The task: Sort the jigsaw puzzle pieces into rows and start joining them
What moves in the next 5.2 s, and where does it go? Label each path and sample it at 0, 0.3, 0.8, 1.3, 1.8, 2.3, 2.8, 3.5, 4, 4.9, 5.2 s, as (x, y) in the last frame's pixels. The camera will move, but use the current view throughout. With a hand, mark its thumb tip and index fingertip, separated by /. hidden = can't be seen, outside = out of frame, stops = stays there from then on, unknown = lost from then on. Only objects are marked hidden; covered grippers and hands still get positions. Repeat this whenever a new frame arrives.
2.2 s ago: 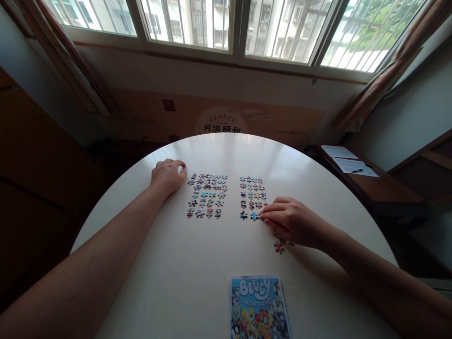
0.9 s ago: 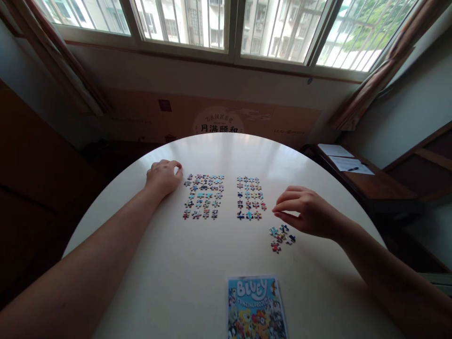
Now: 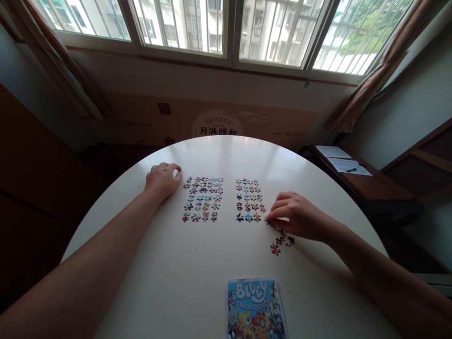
blue patterned puzzle piece: (283, 230) (283, 230) (283, 230) (285, 212) (283, 209) (282, 206) (281, 203) (281, 195) (272, 181) (252, 169) (248, 170)
right hand: (270, 222)/(268, 227) (269, 217)/(266, 224) (286, 224)/(284, 226) (287, 212)/(283, 215) (275, 219)/(270, 224) (271, 223)/(267, 228) (290, 197)/(284, 199) (286, 196)/(281, 198) (279, 186)/(271, 184) (263, 168)/(255, 168) (258, 170)/(250, 172)

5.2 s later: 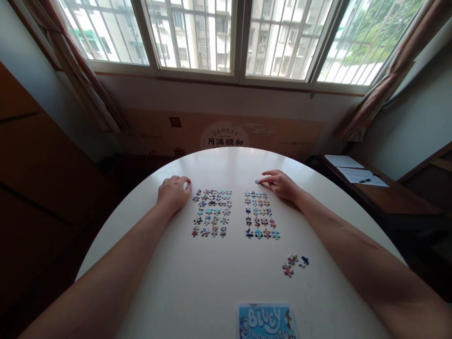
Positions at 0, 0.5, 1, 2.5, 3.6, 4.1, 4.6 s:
blue patterned puzzle piece: (258, 182) (248, 186) stops
red puzzle piece: (287, 270) (287, 270) (287, 270) (287, 270) (292, 246) (289, 217) (285, 206)
right hand: (267, 182)/(259, 184) (259, 187)/(248, 189) (257, 189)/(247, 190) (278, 218)/(285, 215) (290, 248)/(305, 238) (284, 191)/(284, 190) (285, 211)/(285, 206)

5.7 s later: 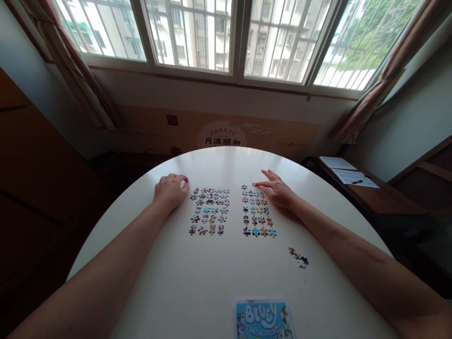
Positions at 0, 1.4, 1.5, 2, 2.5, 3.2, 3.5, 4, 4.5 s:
yellow multicolored puzzle piece: (294, 252) (294, 252) (294, 252) hidden hidden (266, 184) (258, 185) (255, 187) (255, 188)
right hand: (263, 188)/(254, 186) (265, 188)/(269, 191) (276, 214)/(283, 211) (297, 259)/(305, 249) (274, 190)/(279, 192) (270, 187)/(262, 187) (264, 187)/(256, 187) (262, 189)/(254, 188) (264, 191)/(254, 188)

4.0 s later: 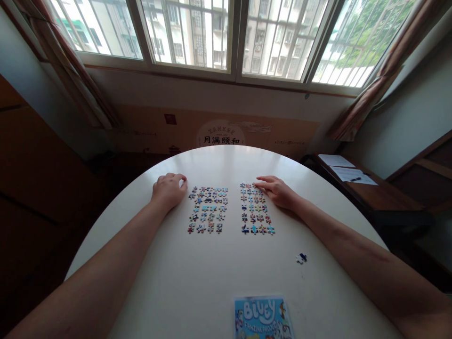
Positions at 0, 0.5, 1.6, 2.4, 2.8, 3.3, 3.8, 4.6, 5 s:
navy and white puzzle piece: (302, 258) (302, 258) (302, 258) (282, 203) (276, 185) (268, 186) (265, 185) (259, 186) (259, 186)
right hand: (261, 188)/(253, 186) (263, 189)/(253, 187) (300, 236)/(297, 230) (285, 203)/(298, 209) (276, 184)/(275, 186) (270, 186)/(264, 187) (271, 187)/(263, 187) (271, 187)/(261, 182) (277, 175)/(274, 173)

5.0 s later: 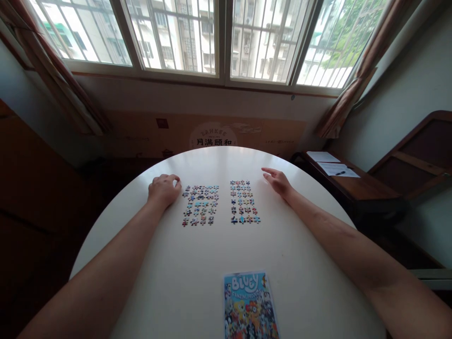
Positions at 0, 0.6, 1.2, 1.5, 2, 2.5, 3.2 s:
left hand: (178, 184)/(178, 181) (173, 184)/(174, 180) (172, 184)/(173, 180) (170, 184)/(172, 178) (167, 181)/(170, 176) (159, 182)/(158, 176) (162, 183)/(163, 178)
right hand: (263, 173)/(261, 171) (286, 179)/(285, 195) (279, 183)/(283, 196) (277, 182)/(280, 195) (278, 187)/(283, 197) stops

